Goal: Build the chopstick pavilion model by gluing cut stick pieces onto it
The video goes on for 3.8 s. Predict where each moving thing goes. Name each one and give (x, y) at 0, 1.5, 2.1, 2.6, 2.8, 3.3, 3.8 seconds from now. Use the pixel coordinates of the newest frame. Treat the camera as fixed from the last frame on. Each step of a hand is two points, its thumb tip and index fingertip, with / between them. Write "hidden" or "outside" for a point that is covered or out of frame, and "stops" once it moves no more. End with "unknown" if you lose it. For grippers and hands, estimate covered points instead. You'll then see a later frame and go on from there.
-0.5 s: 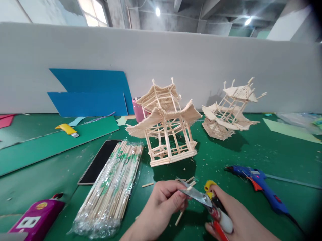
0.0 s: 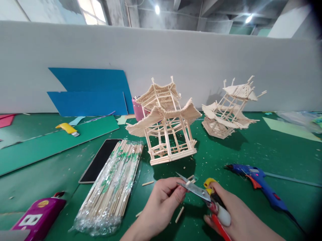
short wooden chopstick piece: (187, 184) (189, 191) (188, 188) (188, 189) (186, 188) (187, 191) (187, 184)
left hand: (188, 188)/(192, 195) (186, 194)/(195, 205) (187, 191)/(194, 202) (185, 190)/(192, 203) (183, 190)/(190, 202) (184, 192)/(192, 208) (185, 187)/(193, 197)
right hand: (210, 213)/(210, 200) (213, 221)/(209, 196) (211, 221)/(209, 199) (213, 223)/(209, 199) (213, 224)/(210, 200) (213, 223)/(210, 204) (210, 218)/(209, 200)

